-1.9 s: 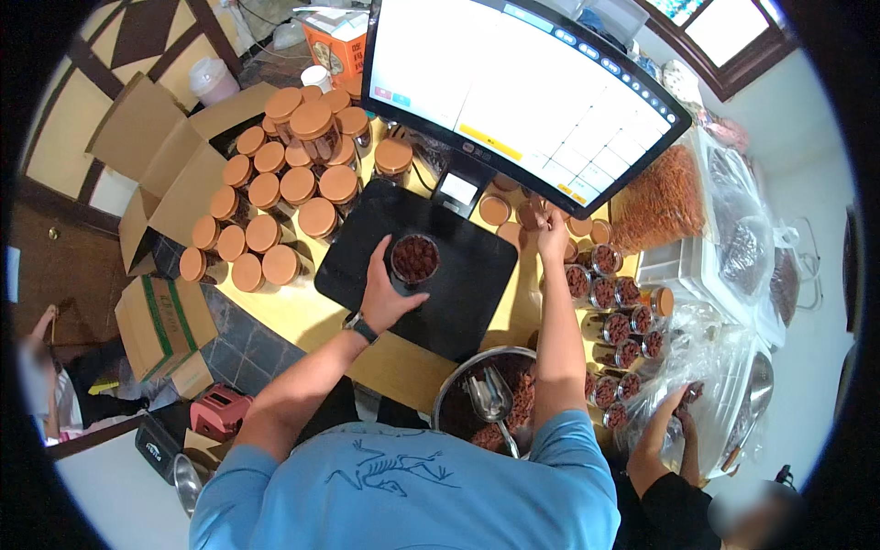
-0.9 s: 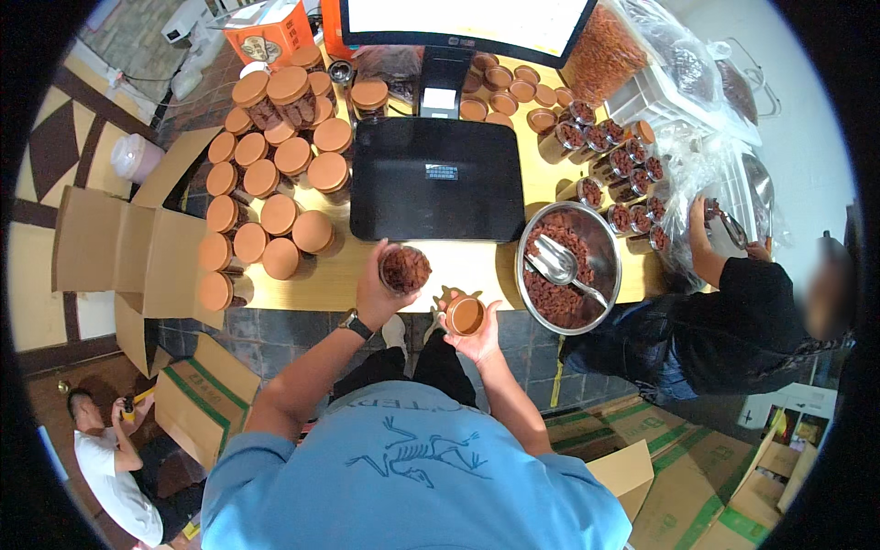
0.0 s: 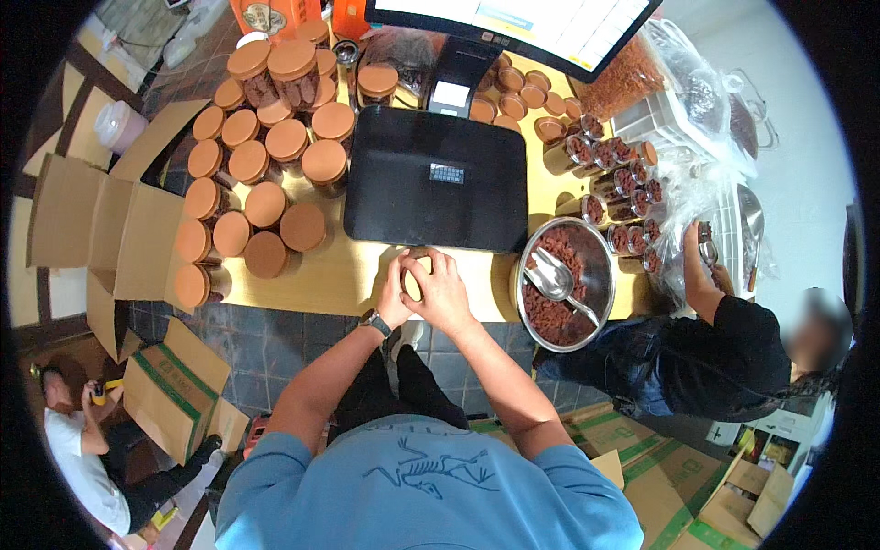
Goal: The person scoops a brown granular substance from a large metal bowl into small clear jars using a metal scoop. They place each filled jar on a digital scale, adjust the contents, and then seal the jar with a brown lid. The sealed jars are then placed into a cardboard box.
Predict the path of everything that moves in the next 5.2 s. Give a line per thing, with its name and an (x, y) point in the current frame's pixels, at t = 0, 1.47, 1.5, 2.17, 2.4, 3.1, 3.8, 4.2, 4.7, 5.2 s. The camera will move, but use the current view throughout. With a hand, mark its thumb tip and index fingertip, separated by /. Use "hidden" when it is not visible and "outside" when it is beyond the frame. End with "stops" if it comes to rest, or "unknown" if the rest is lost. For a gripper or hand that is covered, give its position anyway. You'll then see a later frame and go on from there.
clear jar of brown pieces: (413, 282) (417, 295) (417, 294) (478, 412) (466, 354) (280, 322) (238, 280) stops
brown jar lid: (417, 278) (425, 291) (426, 290) (551, 431) (550, 339) (266, 314) (231, 275) stops
clear jar of brown pieces: (650, 261) (650, 261) (650, 261) (650, 261) (650, 261) (650, 261) (650, 261) (650, 261) (650, 261) (620, 270)
left hand: (431, 293)/(405, 250) (429, 300)/(418, 267) (431, 302)/(418, 266) (455, 327)/(503, 348) (417, 349)/(423, 301) (273, 329)/(272, 313) (199, 276)/(177, 278) (159, 276)/(157, 277) (457, 300)/(467, 269) (421, 287)/(420, 257)
right hand: (408, 294)/(406, 260) (413, 305)/(414, 272) (415, 305)/(417, 271) (541, 446)/(528, 432) (544, 357)/(522, 285) (265, 339)/(255, 291) (422, 325)/(426, 316) (455, 334)/(460, 320) (514, 255)/(458, 233) (604, 273)/(645, 269)

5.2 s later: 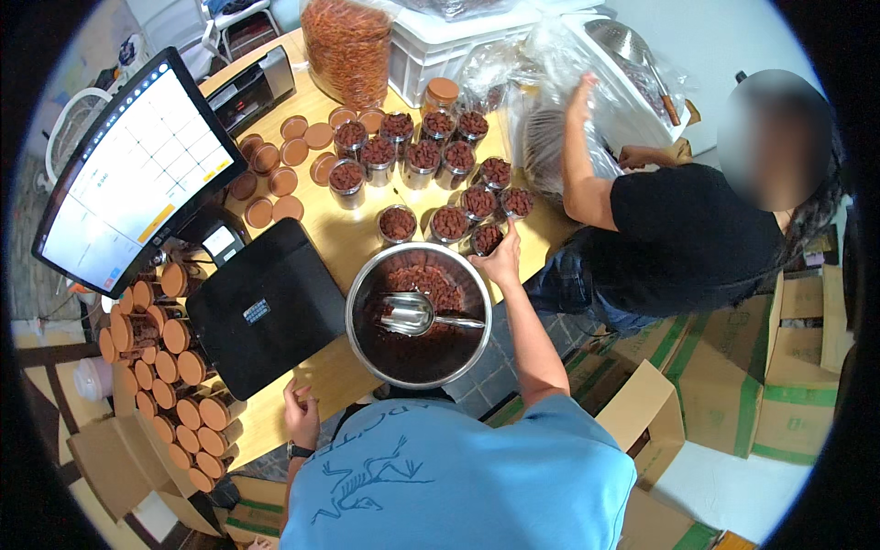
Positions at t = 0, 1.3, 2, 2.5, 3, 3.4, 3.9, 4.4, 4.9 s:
clear jar of brown pieces: (485, 242) (244, 311) (243, 314) (243, 314) (242, 311) (240, 311) (263, 327) (395, 315) (406, 312)
metal scoop: (413, 315) (413, 315) (413, 315) (413, 315) (412, 308) (426, 304) (412, 312) (458, 343) (476, 345)
left hand: (311, 398)/(294, 378) (286, 430)/(272, 416) (325, 418)/(318, 402) (307, 408)/(284, 385) (260, 316)/(218, 292) (266, 319)/(205, 293) (294, 336)/(220, 301) (415, 335)/(367, 276) (423, 339)/(385, 274)
right hand: (470, 258)/(514, 217) (257, 340)/(234, 267) (328, 414)/(316, 400) (353, 374)/(353, 359) (450, 320)/(454, 296) (472, 299)/(471, 297) (458, 308)/(460, 301) (532, 311)/(539, 302) (544, 310)/(548, 305)

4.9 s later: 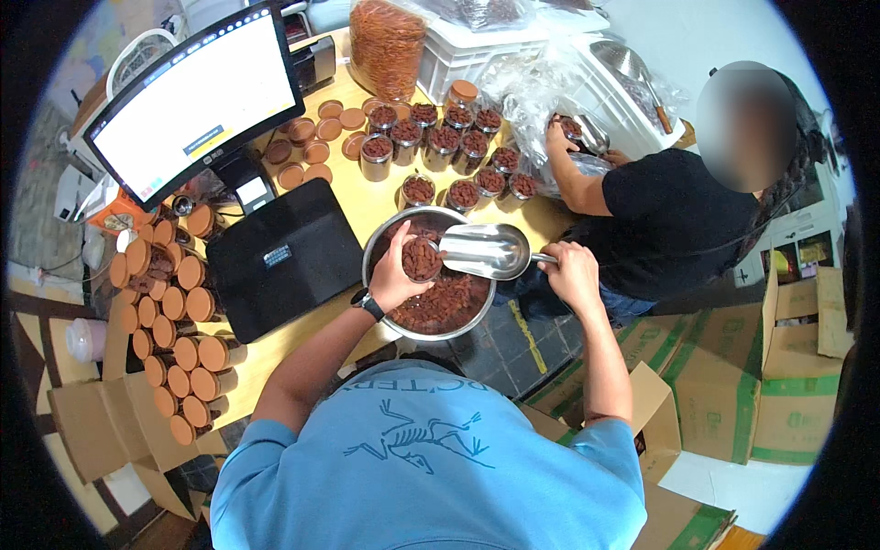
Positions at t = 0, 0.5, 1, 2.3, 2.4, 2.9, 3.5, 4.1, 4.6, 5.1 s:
clear jar of brown pieces: (421, 260) (340, 247) (269, 246) stops
metal scoop: (488, 252) (435, 267) (414, 276) stops
left hand: (434, 286)/(406, 222) (366, 267)/(312, 213) (295, 254)/(240, 224) (322, 368)/(322, 357) (323, 367)/(321, 356) (318, 372)/(316, 362) (313, 371)/(312, 362) (313, 370)/(312, 364) (304, 327)/(289, 309) (293, 317)/(287, 310)
right hand: (545, 263)/(548, 258) (475, 285)/(481, 280) (453, 291)/(457, 269) (339, 365)/(336, 357) (336, 361)/(334, 354) (271, 227)/(272, 219) (276, 242)/(278, 231) (276, 225)/(279, 210) (321, 215)/(325, 203) (383, 315)/(379, 300)

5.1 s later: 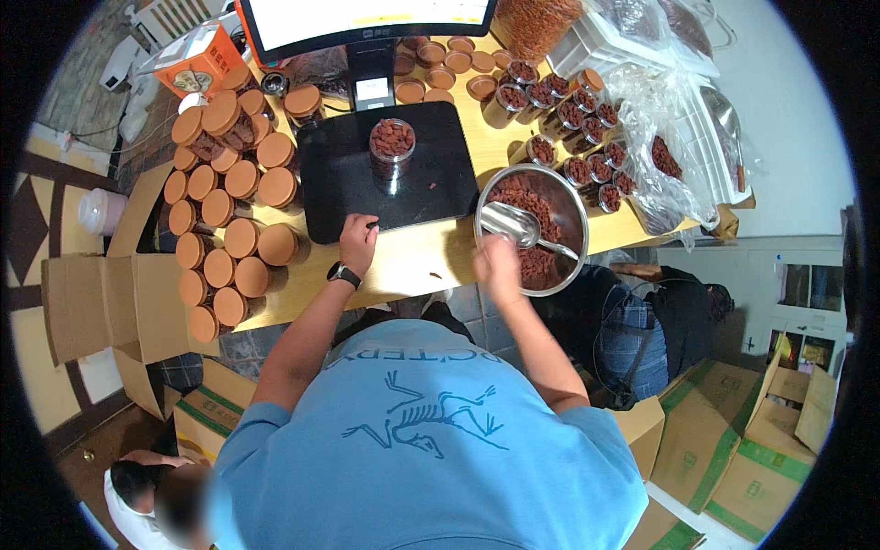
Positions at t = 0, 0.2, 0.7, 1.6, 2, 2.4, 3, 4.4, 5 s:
left hand: (376, 229)/(374, 220) (354, 221)/(350, 213) (438, 186)/(438, 179) (364, 286)/(369, 292) (374, 281)/(380, 287) (410, 260)/(417, 263) (398, 236)/(409, 233) (413, 266)/(421, 258) (379, 238)/(362, 211)
right hand: (478, 254)/(480, 239) (434, 283)/(437, 267) (431, 289)/(435, 285) (426, 250)/(423, 242) (418, 262)/(413, 254) (454, 250)/(449, 239) (443, 167)/(447, 164) (542, 222)/(540, 216) (483, 128)/(467, 126)

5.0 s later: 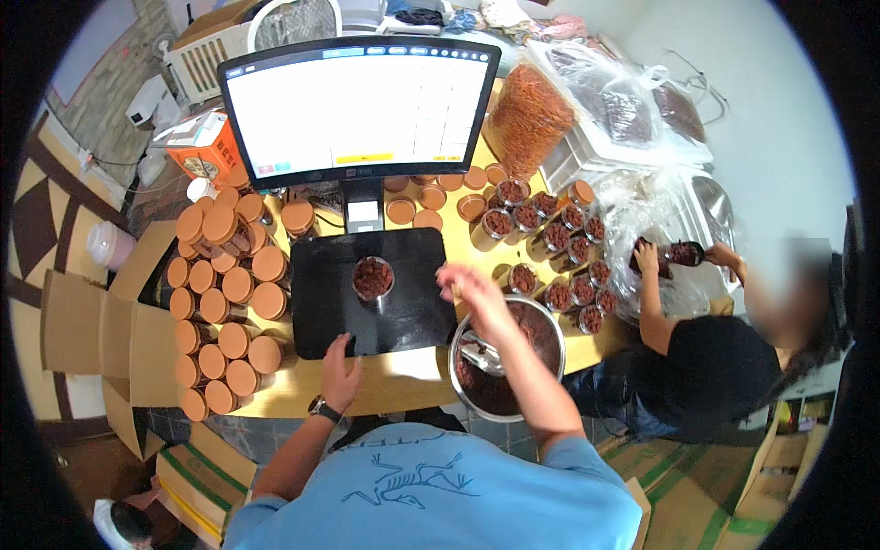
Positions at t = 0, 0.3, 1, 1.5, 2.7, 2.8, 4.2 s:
clear jar of brown pieces: (373, 282) (375, 285) (372, 294) (342, 405) (360, 399) (359, 398) (349, 400)
brown jar lid: hidden hidden (469, 195) (410, 376) (348, 401) (348, 402) (361, 386)
left hand: (360, 361)/(347, 333) (395, 318)/(340, 279) (395, 303)/(353, 276) (366, 418)/(332, 383) (377, 404)/(358, 371) (376, 403)/(357, 372) (342, 413)/(324, 369)
right hand: (460, 276)/(447, 269) (442, 195)/(449, 199) (456, 189)/(464, 189) (438, 349)/(397, 353) (356, 413)/(337, 396) (356, 414)/(335, 397) (360, 402)/(349, 370)

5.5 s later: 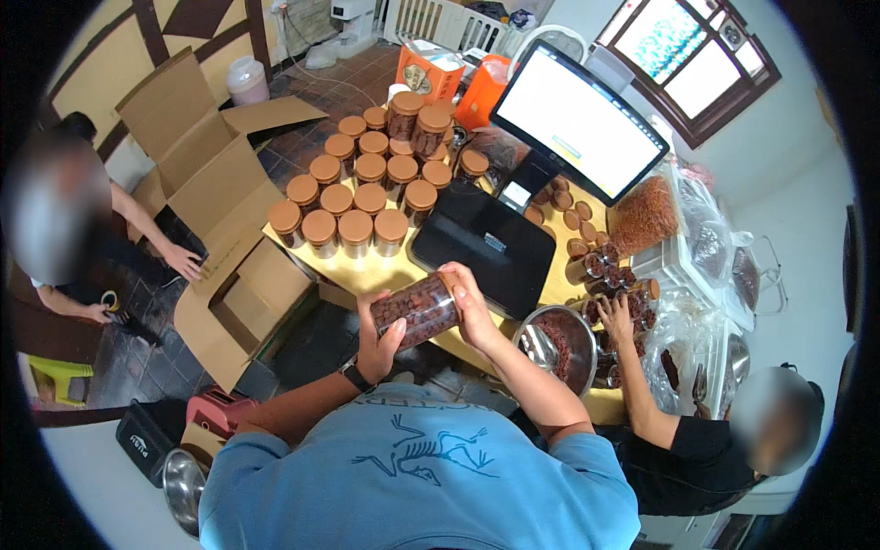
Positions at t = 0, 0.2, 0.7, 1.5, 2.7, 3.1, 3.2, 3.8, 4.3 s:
clear jar of brown pieces: (414, 311) (381, 318) (376, 265) (378, 255) stops
brown jar lid: (452, 296) (408, 295) (376, 252) stops
clear jar of brown pieces: hidden hidden hidden (615, 352) (545, 239) (510, 233) stops
left hand: (400, 323)/(386, 293) (371, 328)/(358, 301) (347, 285)/(360, 290) (408, 330)/(413, 327) (429, 312)/(431, 315) (415, 307)/(410, 322) (420, 307)/(412, 325) (435, 325)/(440, 316) (432, 326)/(437, 314)
right hand: (456, 287)/(440, 270) (396, 295)/(396, 278) (368, 271)/(391, 248) (611, 347)/(620, 346) (544, 242)/(579, 214) (500, 238)/(537, 213) (488, 255)/(509, 247) (437, 324)/(438, 311) (462, 318)/(462, 310)

